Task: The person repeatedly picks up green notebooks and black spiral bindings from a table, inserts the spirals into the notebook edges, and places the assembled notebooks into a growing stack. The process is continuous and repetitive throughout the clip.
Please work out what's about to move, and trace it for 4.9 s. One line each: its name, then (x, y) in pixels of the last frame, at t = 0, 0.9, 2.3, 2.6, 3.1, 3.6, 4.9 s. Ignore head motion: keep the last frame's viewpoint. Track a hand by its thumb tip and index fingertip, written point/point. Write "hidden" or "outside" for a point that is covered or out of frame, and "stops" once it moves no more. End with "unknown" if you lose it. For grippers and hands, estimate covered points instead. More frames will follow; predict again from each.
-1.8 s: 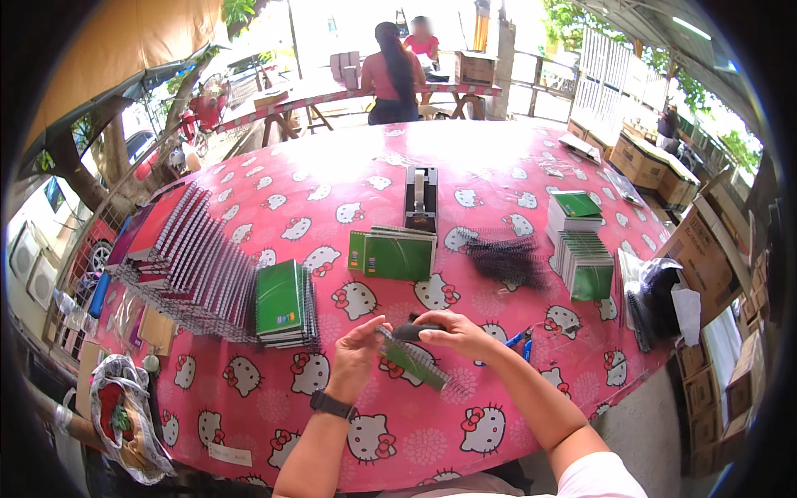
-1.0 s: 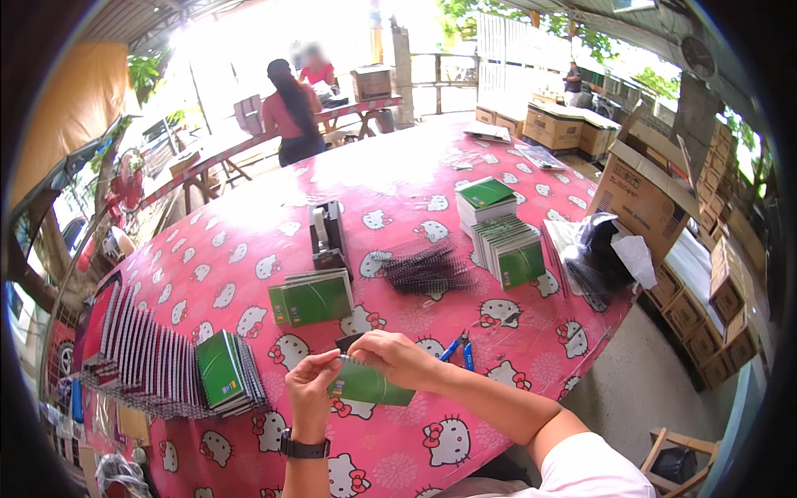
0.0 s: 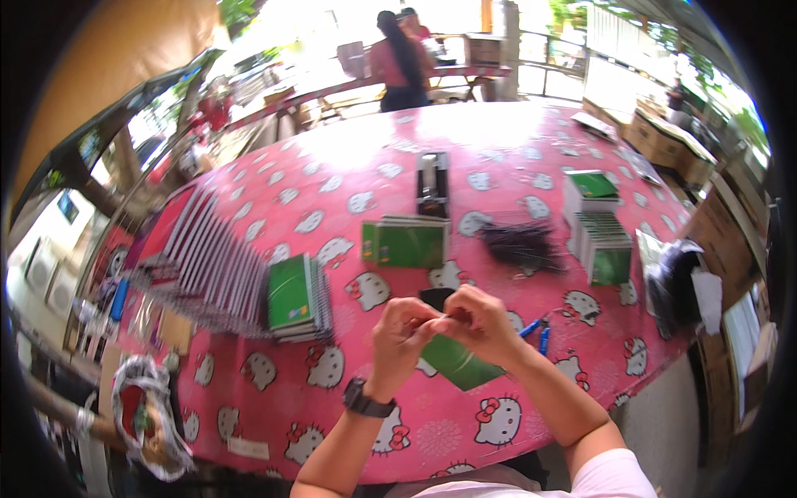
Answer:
green notebook: (458, 359) (454, 348) (289, 292) stops
green notebook: (402, 244) (402, 244) (401, 248) (406, 238) (399, 320) (409, 315) (400, 318)
curved black rubber pad: (437, 300) (438, 303) (446, 313) stops
black spiral coil: hidden hidden hidden hidden hidden (520, 257) (474, 304)
left hand: (437, 321)/(424, 308) (443, 316)/(432, 316) (418, 236)/(417, 222) (407, 227)/(403, 218) (407, 320)/(405, 310) (427, 311)/(429, 300) (431, 317)/(432, 310)
right hand: (434, 327)/(446, 312) (446, 313)/(448, 310) (452, 299)/(454, 289) (468, 285)/(469, 278) (512, 271)/(515, 260) (518, 263)/(521, 251) (461, 313)/(454, 300)

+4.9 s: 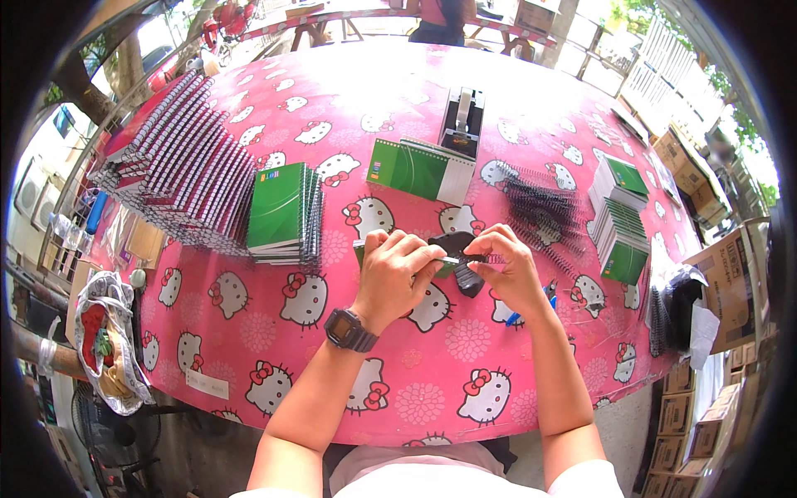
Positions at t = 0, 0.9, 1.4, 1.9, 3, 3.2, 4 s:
green notebook: (405, 258) (408, 266) (406, 268) (408, 267) (431, 269) (438, 270) (441, 288)
curved black rubber pad: (461, 259) (461, 259) (482, 261) (493, 248) (466, 256) (472, 253) (457, 247)
black spiral coil: (488, 260) (477, 276) (474, 279) (455, 282) (446, 269) (448, 267) (444, 278)
left hand: (438, 263)/(441, 256) (454, 277)/(448, 266) (450, 275)/(441, 271) (435, 277)/(424, 263) (418, 263)/(405, 227) (414, 257)/(406, 234) (414, 253)/(411, 232)
right hand: (470, 267)/(468, 251) (475, 261)/(471, 237) (484, 294)/(484, 249) (485, 265)/(488, 243) (479, 259)/(460, 253) (497, 257)/(467, 253) (454, 262)/(454, 247)

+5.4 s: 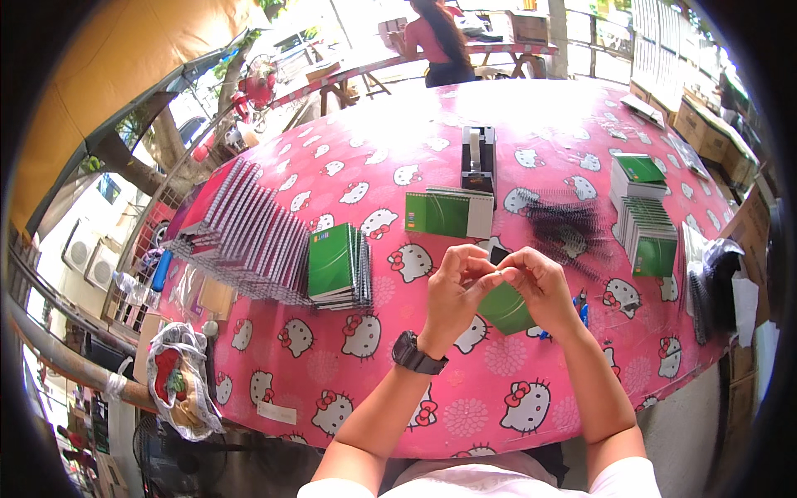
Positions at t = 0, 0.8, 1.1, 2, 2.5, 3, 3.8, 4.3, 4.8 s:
green notebook: (504, 305) (333, 254) (330, 260) (339, 252) stops
green notebook: (438, 213) (438, 213) (438, 213) (438, 213) (435, 220) (449, 221) (462, 216) (449, 208) (410, 267)
curved black rubber pad: (499, 255) (500, 275) (494, 282) (496, 278) (501, 277) stops
left hand: (497, 275)/(482, 257) (312, 282)/(295, 272) (370, 296)/(344, 268) (364, 283)/(338, 250) (433, 219)/(395, 192) (436, 224)/(413, 203) (435, 220)/(431, 208) (422, 218)/(410, 202) (390, 279)/(384, 266)
right hand: (502, 270)/(504, 268) (507, 275)/(507, 253) (489, 313)/(485, 284) (482, 306)/(486, 276) (481, 298)/(486, 272) (488, 231)/(499, 225) (492, 216)/(502, 210) (478, 209)/(485, 199) (488, 310)/(489, 271)

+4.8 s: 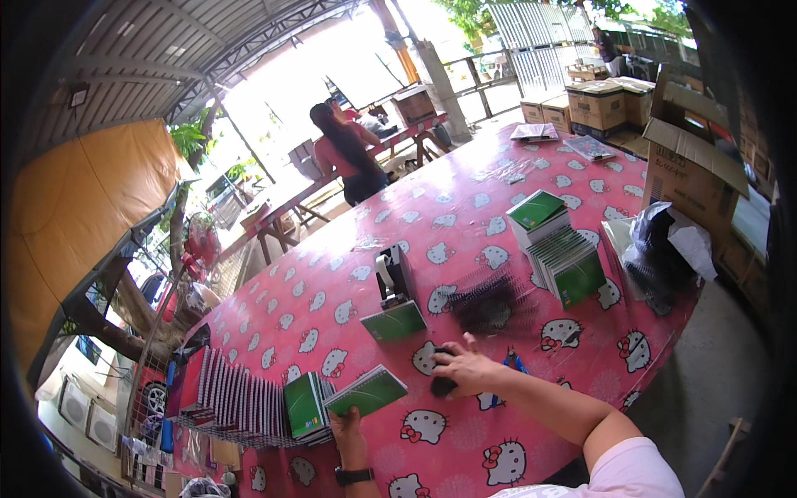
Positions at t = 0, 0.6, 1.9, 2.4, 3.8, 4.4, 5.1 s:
green notebook: (366, 393) (403, 389) (417, 387) (413, 384) (411, 374) (412, 376) (410, 384)
curved black rubber pad: (445, 373) (466, 357) stops
black spiral coil: hidden hidden hidden (479, 308) (447, 346) (448, 356) (451, 365)
left hand: (355, 408)/(347, 399) (401, 394)/(389, 387) (419, 388)/(421, 378) (416, 382)/(418, 370) (416, 369)/(413, 358) (415, 370)/(418, 362) (437, 376)/(431, 367)
right hand: (446, 401)/(436, 369) (417, 374)/(419, 372) (476, 330)/(478, 320) (486, 311)/(483, 305) (436, 352)/(432, 345) (439, 362)/(430, 356) (453, 353)/(450, 333)

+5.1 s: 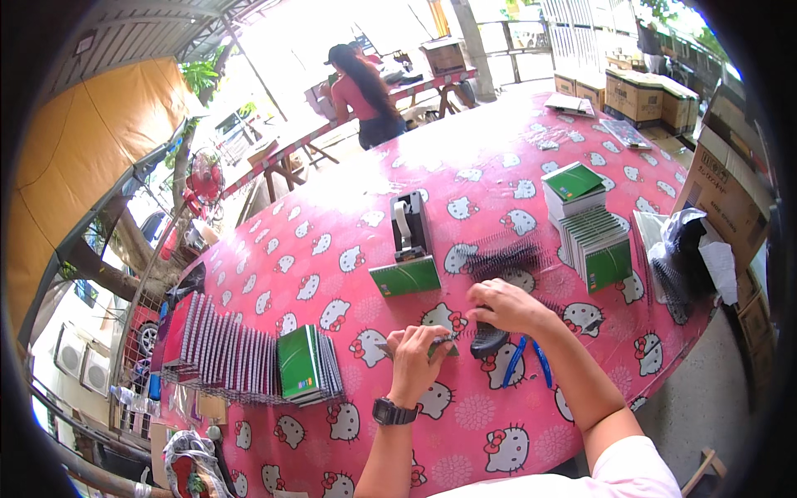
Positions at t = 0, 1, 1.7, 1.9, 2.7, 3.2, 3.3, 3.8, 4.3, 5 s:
green notebook: (420, 347) (425, 352) (422, 351) (423, 351) (441, 354) (444, 353) (444, 356) (450, 359) (447, 363) (443, 349)
curved black rubber pad: (488, 339) (478, 319) (458, 327) (452, 330) (451, 331) (444, 327) (438, 338) (439, 333) (443, 337) (450, 329)
black spiral coil: (466, 332) (470, 350) (448, 346) (432, 342) (444, 345) (446, 344) (447, 350) (453, 350) hidden hidden
left hand: (450, 343)/(446, 332) (451, 353)/(439, 344) (431, 345)/(391, 309) (419, 347)/(373, 318) (418, 350)/(411, 336) (414, 346)/(411, 331) (413, 345)/(411, 329) (414, 347)/(415, 332) (420, 338)/(421, 328) (426, 334)/(422, 327)
right hand: (471, 320)/(470, 297) (477, 324)/(462, 319) (459, 326)/(452, 325) (449, 333)/(449, 330) (450, 331)/(445, 334) (444, 326)/(440, 331) (441, 331)/(442, 333) (437, 336)/(441, 325) (437, 345)/(438, 334) (435, 336)/(433, 320)

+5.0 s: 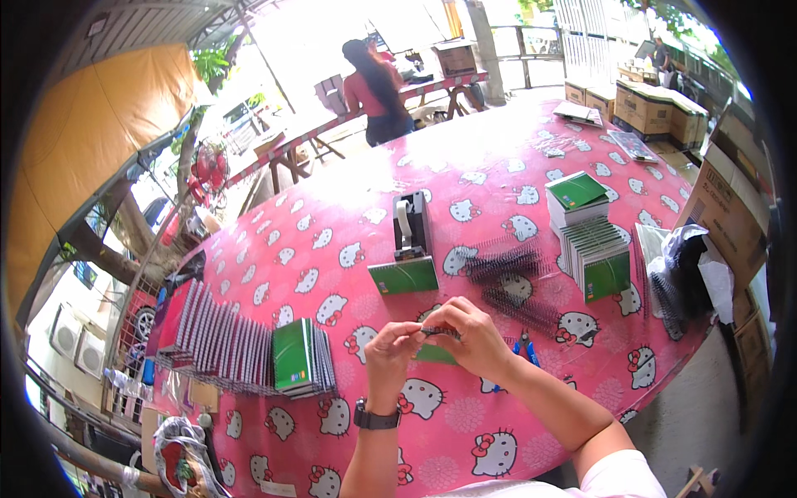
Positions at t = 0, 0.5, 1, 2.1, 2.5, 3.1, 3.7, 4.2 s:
green notebook: (436, 350) (437, 358) (435, 364) (290, 350) stops
green notebook: (403, 275) (403, 275) (403, 275) (402, 277) (416, 338) (394, 370) (411, 355) (405, 362)
curved black rubber pad: (443, 330) hidden hidden (425, 339) (457, 336) stops
left hand: (421, 334)/(417, 326) (413, 342)/(413, 334) (421, 341)/(418, 332) (377, 268)/(375, 254) (386, 339)/(388, 330) (398, 375)/(364, 352) (424, 355)/(432, 342) (420, 359)/(427, 345)
right hand: (429, 336)/(427, 320) (423, 342)/(427, 328) (428, 342)/(431, 333) (445, 339)/(441, 311) (432, 329)/(436, 310) (418, 347)/(417, 341) (503, 308)/(506, 290) (498, 300)/(498, 292)

